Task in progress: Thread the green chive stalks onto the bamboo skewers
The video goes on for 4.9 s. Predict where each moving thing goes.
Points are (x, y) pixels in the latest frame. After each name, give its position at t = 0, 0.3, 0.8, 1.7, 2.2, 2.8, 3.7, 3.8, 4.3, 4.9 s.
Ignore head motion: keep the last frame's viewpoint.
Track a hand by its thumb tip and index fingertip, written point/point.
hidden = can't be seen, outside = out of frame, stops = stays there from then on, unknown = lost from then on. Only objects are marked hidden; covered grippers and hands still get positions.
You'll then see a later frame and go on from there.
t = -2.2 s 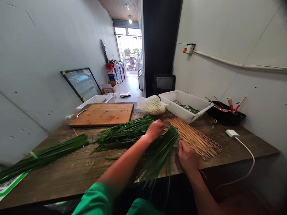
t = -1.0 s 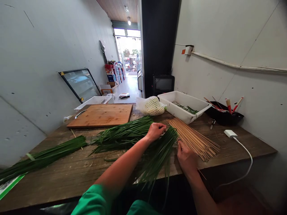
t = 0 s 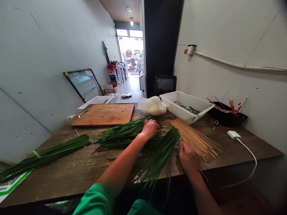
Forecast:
left hand: (159, 130)/(159, 131) (163, 132)/(162, 134) (167, 127)/(168, 127) (167, 128)/(169, 127) (167, 128)/(170, 127) (159, 125)/(159, 126) (153, 134)/(155, 135) (154, 133)/(156, 134) (159, 125)/(161, 125) (159, 129)/(162, 129)

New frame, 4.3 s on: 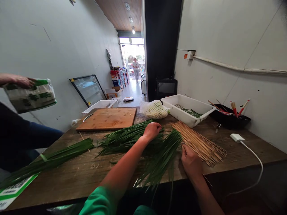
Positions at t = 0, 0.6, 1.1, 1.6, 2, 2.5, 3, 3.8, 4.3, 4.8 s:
left hand: (160, 128)/(162, 128) (161, 132)/(164, 133) (162, 130)/(164, 131) (167, 130)/(168, 129) (167, 131)/(169, 130) (168, 131)/(169, 130) (168, 131)/(170, 131) (169, 133)/(172, 132) (160, 136)/(161, 136) (165, 132)/(167, 133)

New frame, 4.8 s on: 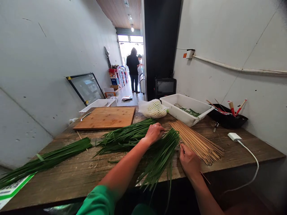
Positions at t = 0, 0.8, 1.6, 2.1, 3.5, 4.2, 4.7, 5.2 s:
bamboo skewer threaded with green chives: (165, 150) (164, 150) (164, 151) (164, 149) (168, 136) (170, 138) (170, 142) (169, 139)
left hand: (164, 132)/(165, 132) (167, 131)/(169, 131) (168, 132)/(171, 131) (172, 128)/(172, 130) (170, 132)/(175, 127) (176, 131)/(180, 123) (174, 125)/(175, 127) (163, 152)/(163, 149)
right hand: (182, 146)/(178, 147) (181, 146)/(178, 148) (181, 147)/(178, 147) (181, 147)/(178, 144) (186, 137)/(179, 139) (187, 139)/(184, 147) (186, 139)/(182, 145) (187, 141)/(187, 146)

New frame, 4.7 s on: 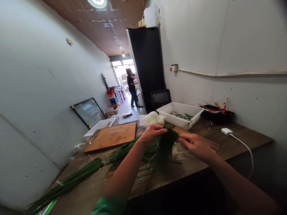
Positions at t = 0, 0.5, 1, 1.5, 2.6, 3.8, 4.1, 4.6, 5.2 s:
bamboo skewer threaded with green chives: (167, 144) (168, 143) (168, 159) (172, 158) stops
left hand: (167, 130)/(170, 132) (164, 155)/(165, 152) (159, 148)/(161, 147) (170, 142)/(168, 142) (170, 138)/(172, 139) stops
right hand: (178, 139)/(177, 145) (182, 141)/(184, 146) (183, 154)/(180, 154) (185, 154)/(184, 153) (184, 153)/(181, 152) (185, 153)/(182, 153) stops

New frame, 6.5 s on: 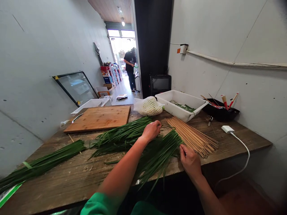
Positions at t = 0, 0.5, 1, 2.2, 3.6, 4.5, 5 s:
left hand: (160, 126)/(162, 127) (168, 130)/(168, 135) (168, 130)/(169, 136) (171, 132)/(171, 134) (155, 133)/(157, 133) (166, 130)/(167, 130) (167, 130)/(168, 130)

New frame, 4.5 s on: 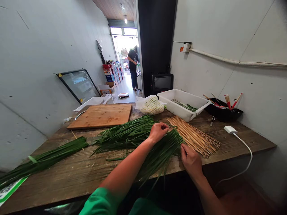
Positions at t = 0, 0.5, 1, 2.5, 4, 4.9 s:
left hand: (168, 129)/(169, 129) (168, 129)/(169, 129) (169, 132)/(173, 131) (168, 129)/(170, 129) (164, 134)/(162, 134) (166, 129)/(168, 127)

